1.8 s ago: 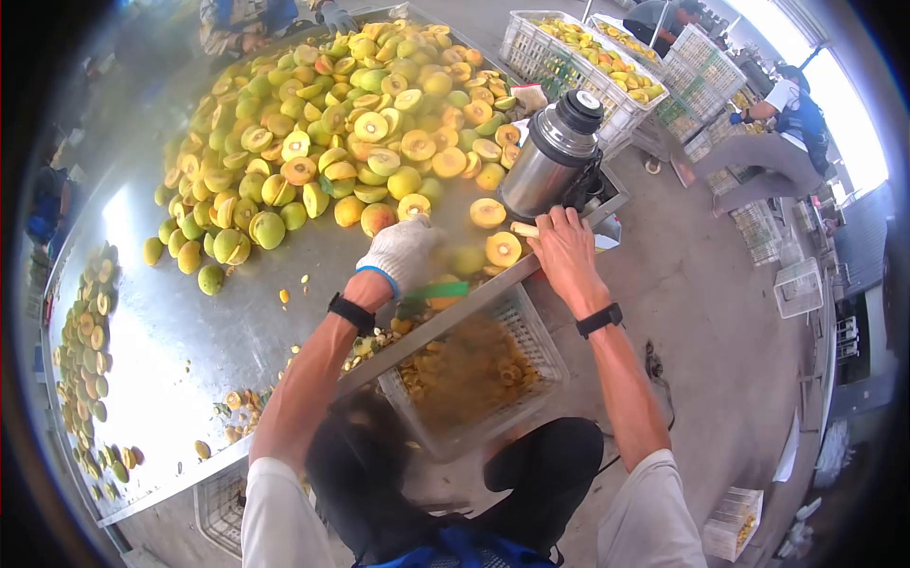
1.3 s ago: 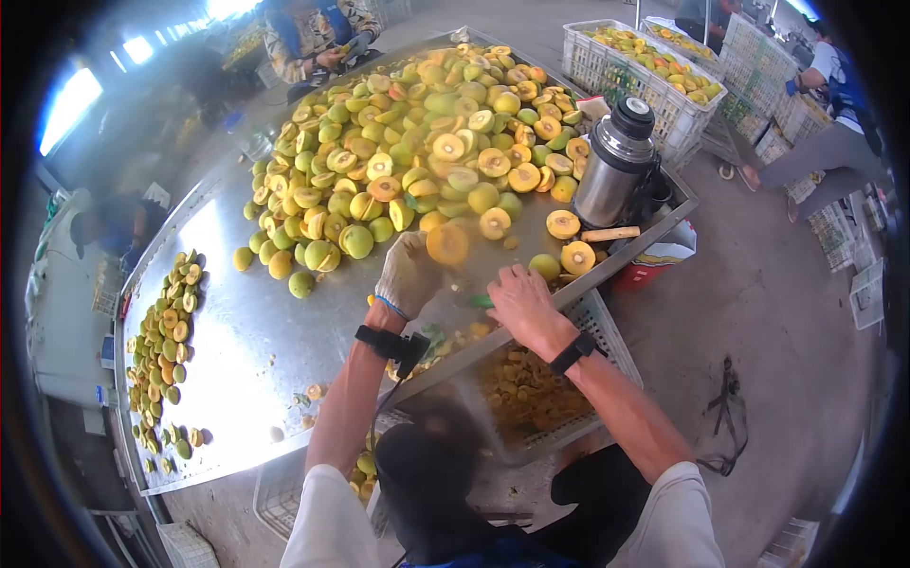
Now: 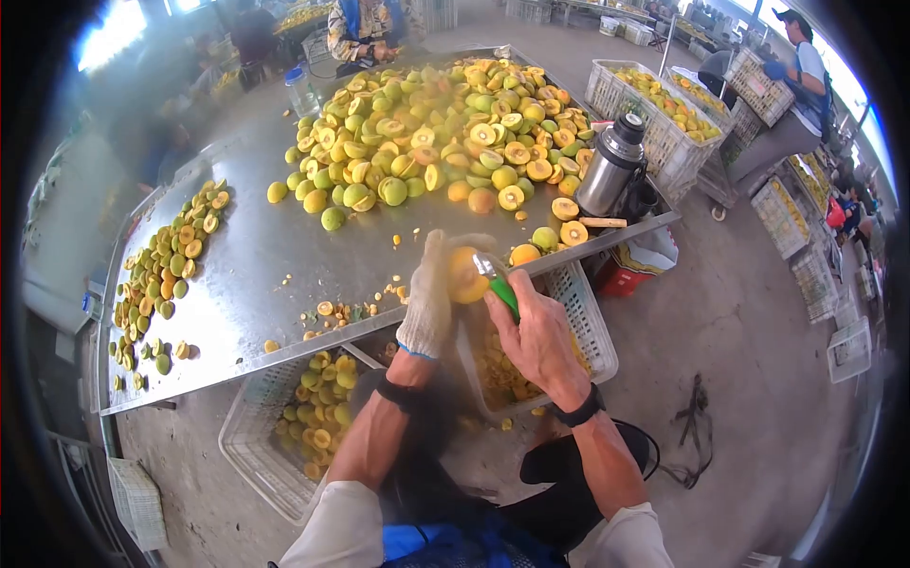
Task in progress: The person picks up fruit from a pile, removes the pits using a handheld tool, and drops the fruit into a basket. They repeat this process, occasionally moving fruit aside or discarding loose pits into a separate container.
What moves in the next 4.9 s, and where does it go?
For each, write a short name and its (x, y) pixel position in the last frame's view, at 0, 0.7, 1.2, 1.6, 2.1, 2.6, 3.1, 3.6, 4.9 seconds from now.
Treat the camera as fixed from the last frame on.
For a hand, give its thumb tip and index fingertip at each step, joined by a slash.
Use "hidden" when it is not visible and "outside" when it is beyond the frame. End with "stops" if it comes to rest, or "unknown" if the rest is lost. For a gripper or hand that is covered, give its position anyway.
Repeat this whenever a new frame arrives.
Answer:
green-handled pitting tool: (496, 284) (479, 313) (511, 345) (548, 338) (585, 299) (564, 268) (512, 301) (513, 297) (489, 329)
orange-yellow peach half: (465, 274) (456, 290) (505, 304) (362, 340) hidden hidden hidden hidden hidden
green-yellow peach half: (392, 190) (392, 190) (392, 190) (392, 190) (392, 190) (397, 189) (423, 238) (490, 286) (480, 306)
left hand: (431, 235)/(482, 244) (424, 246)/(474, 271) (483, 253)/(528, 287) (340, 296)/(380, 315) (354, 262)/(351, 262) (400, 197)/(400, 178) (405, 221)/(432, 219) (475, 274)/(507, 253) (470, 267)/(499, 295)
right hand: (487, 302)/(507, 299) (465, 322)/(475, 316) (506, 333)/(524, 374) (558, 326)/(544, 380) (591, 281)/(576, 327) (555, 265)/(555, 299) (508, 315)/(519, 323) (503, 312)/(522, 318) (480, 337)/(500, 336)

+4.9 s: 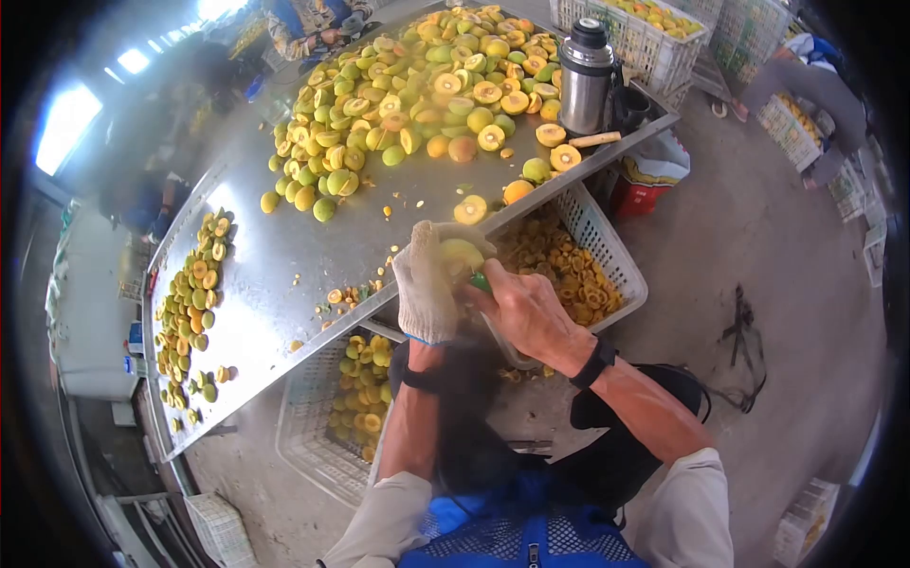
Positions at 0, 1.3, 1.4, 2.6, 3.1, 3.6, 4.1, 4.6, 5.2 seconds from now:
green-handled pitting tool: (478, 280) (497, 285) (500, 288) (485, 288) (491, 298) (497, 286) (481, 289) (528, 269) (566, 229)
green-yellow peach half: (458, 258) (509, 271) (508, 273) (487, 267) (488, 282) (494, 260) (472, 276) (443, 220) hidden
left hand: (423, 221)/(473, 243) (467, 220)/(502, 248) (461, 219)/(503, 254) (445, 213)/(496, 253) (436, 224)/(491, 255) (442, 208)/(503, 239) (428, 221)/(490, 250) (383, 199)/(443, 182) (364, 271)/(366, 267)
right hand: (465, 291)/(487, 285) (487, 295)/(508, 295) (486, 301)/(502, 305) (478, 303)/(493, 300) (479, 305)/(482, 300) (485, 291)/(486, 300) (478, 305)/(490, 304) (514, 274)/(541, 277) (557, 237)/(585, 250)

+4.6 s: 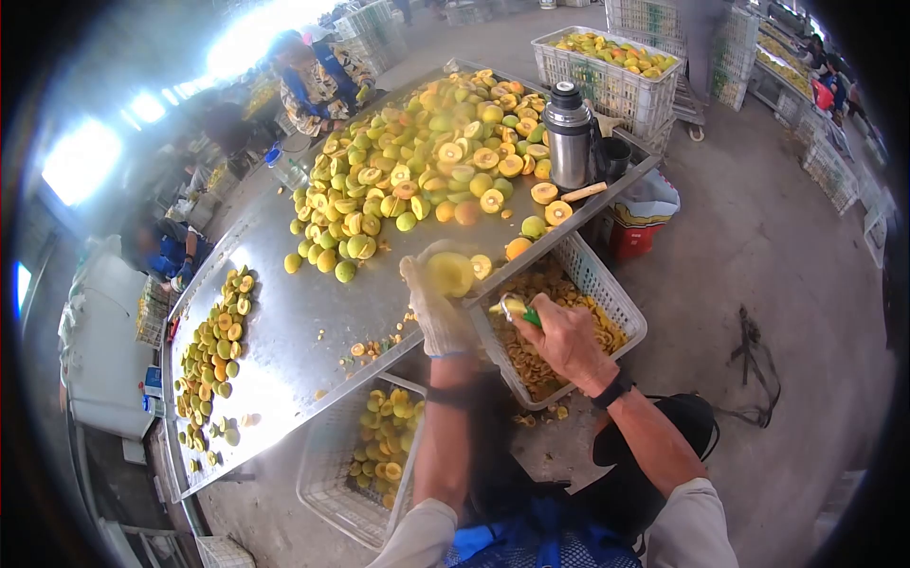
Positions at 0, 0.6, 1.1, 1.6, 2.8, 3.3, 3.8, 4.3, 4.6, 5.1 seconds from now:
green-handled pitting tool: (525, 312) (553, 275) (542, 275) (506, 289) (493, 295) (493, 311) (503, 319) (518, 313) (528, 310) (539, 289)
green-yellow peach half: (479, 266) (479, 266) (480, 266) (469, 266) (471, 282) (479, 293) (493, 300) (496, 283) (421, 303) hidden
left hand: (402, 260)/(449, 245) (386, 322)/(387, 320) (481, 273)/(475, 248) (473, 259)/(490, 248) (432, 270)/(475, 262) (453, 267)/(492, 277) (467, 271)/(505, 284) (459, 248)/(507, 262) (388, 272)/(429, 273) (339, 378)/(341, 374)
right hand: (513, 317)/(536, 318) (546, 283)/(571, 291) (539, 284)/(562, 290) (502, 302)/(516, 301) (486, 307)/(504, 309) (484, 325)/(499, 327) (496, 334)/(505, 342) (497, 317)/(510, 345) (520, 319)/(539, 320) (527, 294)/(552, 302)

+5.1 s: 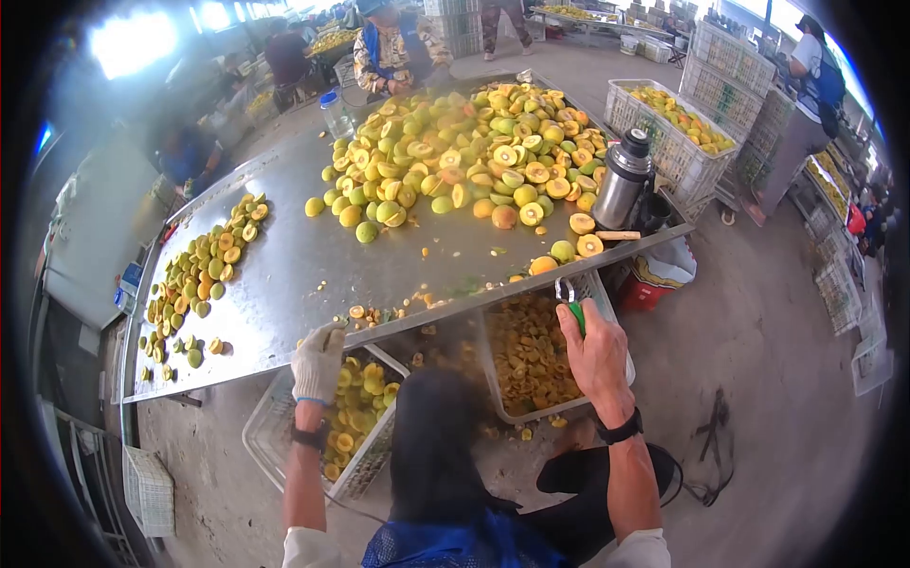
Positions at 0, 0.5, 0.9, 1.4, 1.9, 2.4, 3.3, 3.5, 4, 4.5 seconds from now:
green-handled pitting tool: (572, 307) (560, 280) (576, 267) (574, 247) (572, 242) (563, 253) (549, 265) (547, 271) (561, 285) (546, 272)
yellow peach half: hidden hidden hidden (503, 214) (539, 240) (535, 263) (428, 252) (358, 350) hidden hidden
left hand: (337, 334)/(339, 330) (446, 204)/(444, 202) (475, 196)/(458, 188) (514, 231)/(498, 200) (545, 260)/(537, 212) (534, 245)/(547, 241) (412, 231)/(434, 232) (348, 328)/(363, 334) (398, 376)/(395, 373) (379, 387)/(380, 383)
right hand: (561, 308)/(579, 323) (549, 286)/(570, 294) (567, 273)/(587, 282) (554, 253)/(568, 257) (548, 255)/(551, 238) (547, 265)/(550, 243) (542, 271)/(548, 270) (539, 275)/(545, 272) (552, 289)/(558, 290) (539, 272)/(545, 269)

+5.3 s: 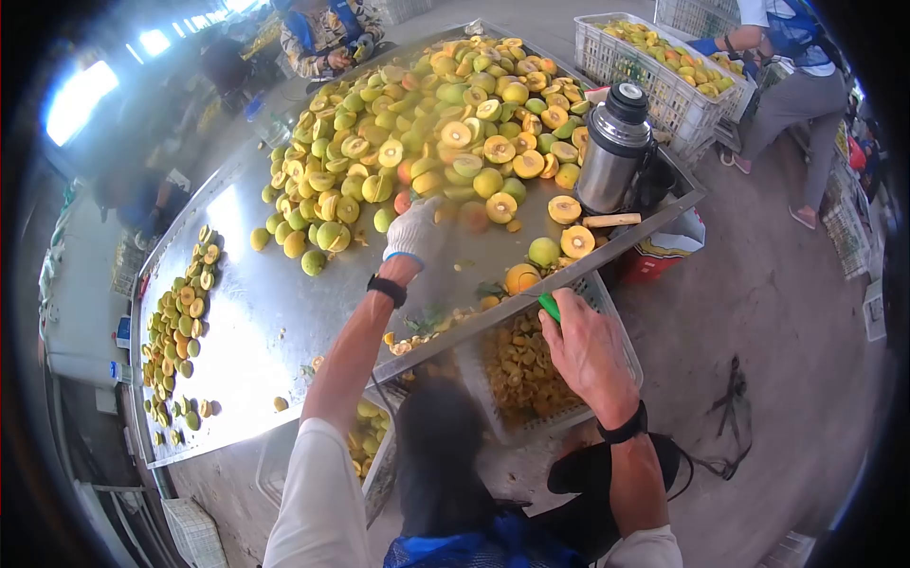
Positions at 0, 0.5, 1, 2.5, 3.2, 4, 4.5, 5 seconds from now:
green-handled pitting tool: (546, 302) (523, 303) (498, 319) (552, 282) (531, 295) (492, 333) (493, 334) (507, 351)
orange-yellow peach half: (442, 212) (442, 246) (472, 297) hidden hidden hidden hidden hidden
orange peach half: hidden hidden hidden hidden (413, 240) (459, 314) (479, 301) (478, 315)
green leaf: hidden hidden hidden hidden (408, 217) (442, 261) (456, 270) (470, 272)
left hand: (441, 222)/(440, 202) (438, 248)/(453, 224) (446, 269)/(483, 266) (345, 303)/(344, 292) (411, 227)/(416, 222) (422, 290)/(455, 277) (447, 291)/(477, 281) (446, 273)/(485, 297)
right hand: (545, 315)/(559, 309) (522, 325)/(537, 317) (490, 335)/(510, 336) (553, 275)/(544, 322) (528, 307)/(524, 334) (484, 348)/(503, 348) (476, 352)/(477, 357) (474, 343)/(487, 383)

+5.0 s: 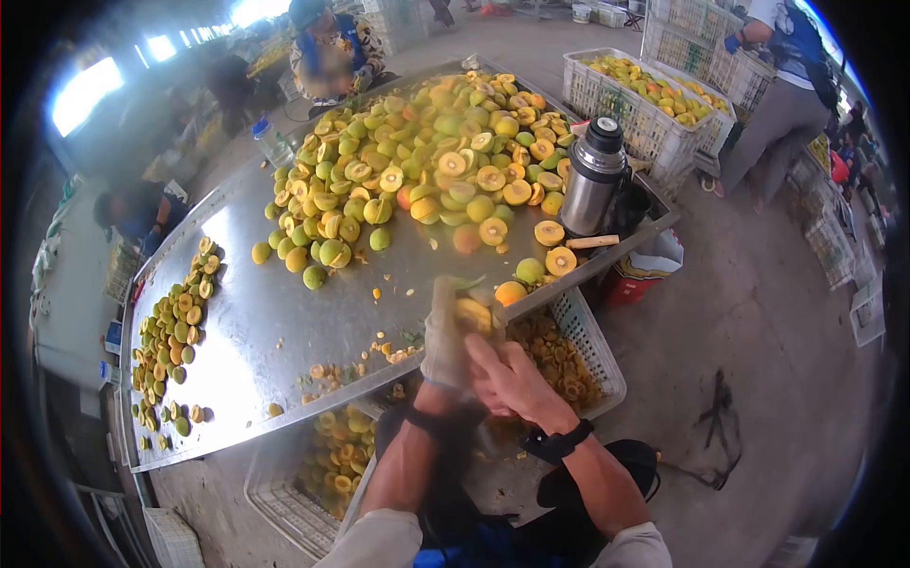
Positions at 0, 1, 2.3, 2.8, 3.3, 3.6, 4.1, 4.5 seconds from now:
green-handled pitting tool: (498, 352) (513, 380) (483, 315) (478, 324) (479, 338) (485, 345) (483, 359) (500, 358)
green-skinned peach half: (380, 239) (380, 239) (462, 298) (457, 307) (466, 315) (477, 320) (478, 321) (331, 394)
green leaf: (464, 285) (538, 282) stops
left hand: (446, 276)/(479, 299) (324, 385)/(324, 389) (445, 277)/(478, 276) (440, 287)/(470, 283) (442, 283)/(478, 305) (457, 287)/(489, 315) (452, 281)/(495, 300) (315, 370)/(347, 375)
right hand: (470, 338)/(481, 375) (505, 389)/(526, 390) (472, 328)/(492, 333) (466, 336)/(483, 336) (472, 350)/(472, 343) (473, 354)/(482, 364) (475, 373)/(487, 373) (496, 366)/(520, 366)

